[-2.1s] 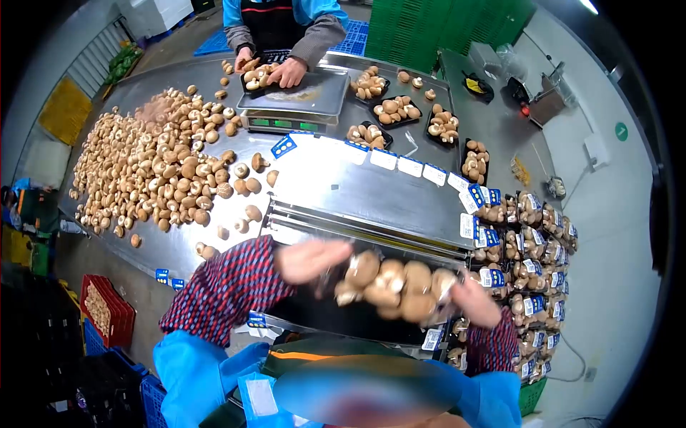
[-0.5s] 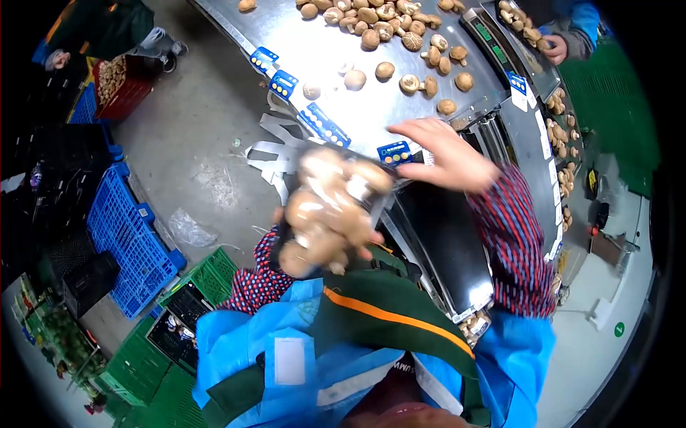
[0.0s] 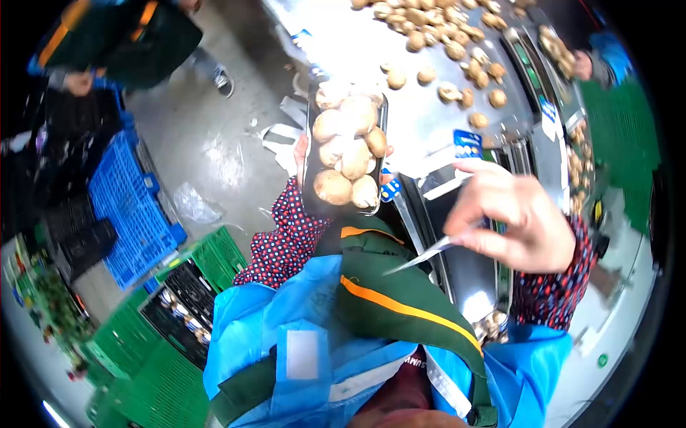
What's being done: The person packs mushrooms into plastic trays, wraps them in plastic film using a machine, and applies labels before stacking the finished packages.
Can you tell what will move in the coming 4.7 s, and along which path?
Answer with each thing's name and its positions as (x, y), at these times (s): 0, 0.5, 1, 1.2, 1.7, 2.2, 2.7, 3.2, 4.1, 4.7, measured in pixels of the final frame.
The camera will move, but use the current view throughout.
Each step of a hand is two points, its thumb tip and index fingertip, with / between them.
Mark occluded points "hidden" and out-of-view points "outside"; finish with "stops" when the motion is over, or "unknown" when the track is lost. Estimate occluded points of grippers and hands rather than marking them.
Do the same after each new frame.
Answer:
black tray of mushrooms: (345, 150) (484, 225) (484, 358) (446, 390) (463, 381) (463, 379) hidden hidden hidden hidden
black tray of mushrooms: (557, 51) (557, 51) (557, 51) (557, 51) (557, 51) (557, 51) (557, 51) (533, 141) (543, 222) (547, 225)
blue and white label: (420, 257) (465, 220) (457, 355) (434, 387) (458, 378) (461, 374) hidden hidden hidden hidden
left hand: (315, 140)/(353, 136) (470, 197)/(499, 214) (511, 360)/(508, 347) (501, 355)/(503, 349) (524, 332)/(526, 330) (529, 315)/(530, 315) (550, 216)/(557, 199) (555, 176)/(580, 150) (551, 237)/(581, 233) (533, 211)/(536, 192)
right hand: (452, 226)/(455, 218) (446, 292)/(463, 268) (481, 371)/(487, 356) (444, 402)/(449, 393) (462, 395)/(451, 390) (462, 389)/(450, 392) (578, 275)/(579, 267) (581, 160)/(582, 151) (553, 248)/(574, 238) (528, 292)/(525, 301)

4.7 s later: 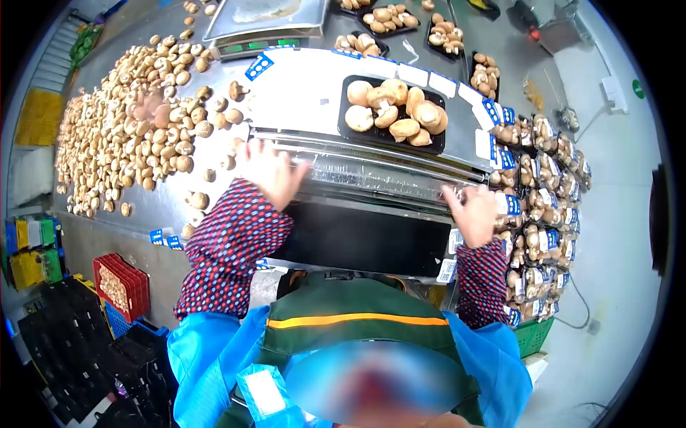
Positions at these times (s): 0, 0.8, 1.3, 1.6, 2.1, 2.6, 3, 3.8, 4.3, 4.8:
black tray of mushrooms: (393, 112) (393, 112) (383, 127) (364, 250) (349, 289) (354, 314) (452, 251) (415, 227) (472, 276) (560, 285)
blue and white label: (447, 271) (447, 271) (447, 271) (447, 271) (447, 271) (447, 271) (453, 271) (428, 236) (492, 288) (569, 282)
clear plastic film: (370, 177) (400, 82) (397, 124) (381, 246) (355, 288) (377, 309) hidden hidden hidden hidden
left hand: (310, 165)/(290, 155) (339, 40)/(342, 41) (323, 69)/(330, 81) (303, 197)/(314, 206) (273, 255)/(281, 267) (385, 272)/(397, 294) (464, 248)/(471, 247) (385, 232)/(432, 218) (482, 289)/(492, 265) (486, 196)/(489, 190)
right hand: (449, 191)/(465, 197) (442, 74)/(434, 67) (469, 110)/(440, 124) (456, 239)/(429, 241) (423, 288)/(419, 287) (403, 301)/(388, 305) (468, 281)/(459, 279) (370, 316)/(392, 291) (508, 293)/(507, 277) (566, 293)/(561, 300)

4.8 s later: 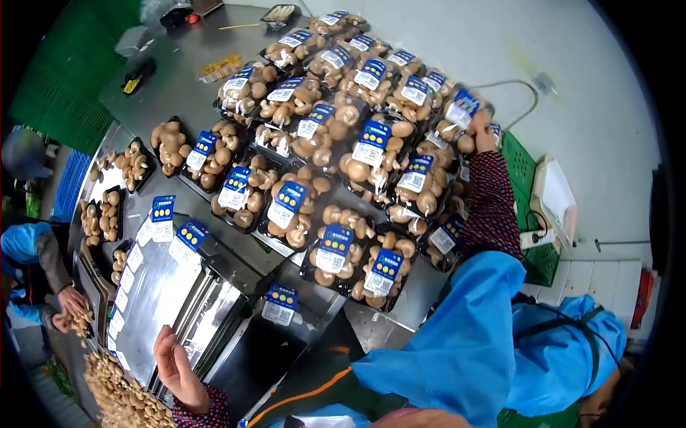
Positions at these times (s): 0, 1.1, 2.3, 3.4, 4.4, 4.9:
black tray of mushrooms: (120, 264) (133, 265) (139, 336) (132, 341) (227, 389) (283, 406)
clear plastic film: hidden hidden hidden (114, 328) (224, 388) (281, 406)
left hand: (177, 350)/(175, 340) (120, 394)/(114, 388) (150, 360)/(120, 347) (94, 340)/(95, 330) (206, 405)/(212, 402) (248, 420)/(255, 423)
right hand: (474, 121)/(483, 127) (128, 241)/(130, 233) (165, 305)/(164, 292) (89, 280)/(90, 284) (230, 358)/(248, 361) (309, 369)/(310, 372)

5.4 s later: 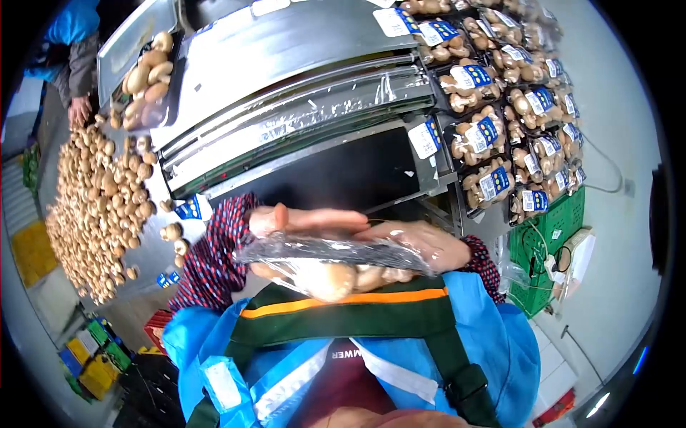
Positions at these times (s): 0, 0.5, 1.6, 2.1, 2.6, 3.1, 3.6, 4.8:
black tray of mushrooms: (334, 265) (285, 121) (443, 177) (577, 192) hidden hidden hidden hidden
black tray of mushrooms: (147, 83) (147, 83) (147, 83) (153, 78) (202, 35) (271, 33) (239, 53) (289, 210)
blue and white label: (424, 138) (435, 135) (445, 189) (581, 191) hidden hidden hidden hidden
clear plastic film: (334, 257) hidden hidden hidden hidden hidden (269, 135) (283, 200)
left hand: (279, 210)/(368, 227) (245, 90)/(344, 98) (434, 222)/(444, 169) (150, 71)/(128, 60) (218, 48)/(208, 22) (258, 85)/(247, 28) (190, 176)/(192, 190) (205, 263)/(210, 176)
right hand: (389, 202)/(384, 183) (449, 144)/(447, 142) (451, 224)/(444, 178) (574, 204)/(576, 210) (573, 191)/(575, 191) (373, 29)/(373, 8) (402, 100)/(414, 111) (390, 103)/(367, 116)

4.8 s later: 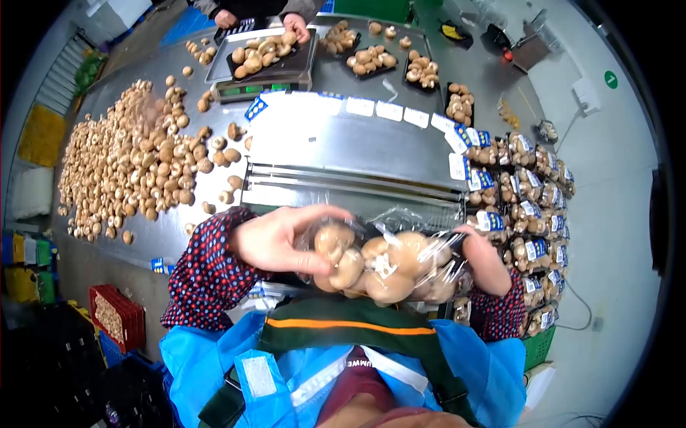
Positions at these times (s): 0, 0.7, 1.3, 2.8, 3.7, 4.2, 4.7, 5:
black tray of mushrooms: (384, 262) (345, 314) (219, 333) (491, 266) (583, 214) hidden hidden hidden
black tray of mushrooms: (264, 53) (264, 53) (264, 53) (264, 53) (264, 53) (264, 80) (266, 107) (309, 96)
blue and white label: hidden (245, 226) (245, 226) (490, 270) (586, 210) hidden hidden hidden
clear plastic film: (386, 255) (344, 312) hidden hidden hidden hidden hidden hidden
left hand: (327, 267)/(347, 216) (302, 299)/(309, 302) (196, 331)/(234, 306) (508, 280)/(512, 251) (472, 109)/(467, 104) (128, 279)/(120, 273) (294, 121)/(262, 89) (312, 128)/(305, 88)
right hand: (458, 227)/(439, 229) (394, 307)/(388, 308) (227, 304)/(216, 277) (500, 298)/(497, 276) (589, 216)/(582, 220) (559, 201)/(559, 202) (510, 154)/(507, 148) (454, 178)/(450, 172)

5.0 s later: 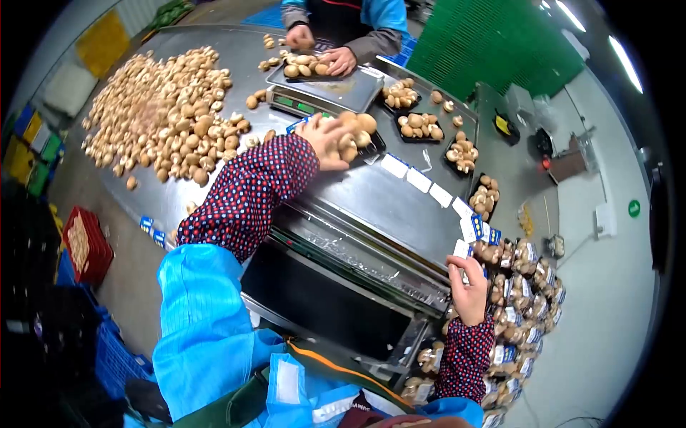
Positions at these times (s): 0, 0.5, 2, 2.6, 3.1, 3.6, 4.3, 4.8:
black tray of mushrooms: (352, 137) (396, 209) (389, 212) (335, 307) (289, 346) (285, 350) (306, 255) (329, 276)
blue and white label: (463, 250) (463, 250) (463, 250) (463, 250) (463, 250) (463, 250) (484, 258) (334, 285)
clear plastic film: hidden hidden (392, 198) (332, 303) (289, 342) (302, 346) hidden hidden
left hand: (344, 169)/(353, 130) (364, 223)/(392, 187) (374, 158)/(380, 169) (294, 272)/(297, 279) (239, 298)/(245, 310) (296, 294)/(326, 333) (295, 221)/(353, 238) (292, 250)/(339, 264)
right hand: (454, 266)/(452, 260) (428, 266)/(448, 255) (435, 195)/(423, 195) (392, 321)/(378, 317) (359, 366)/(354, 371) (326, 364)/(319, 351) (490, 279)/(496, 272) (346, 288)/(386, 267)

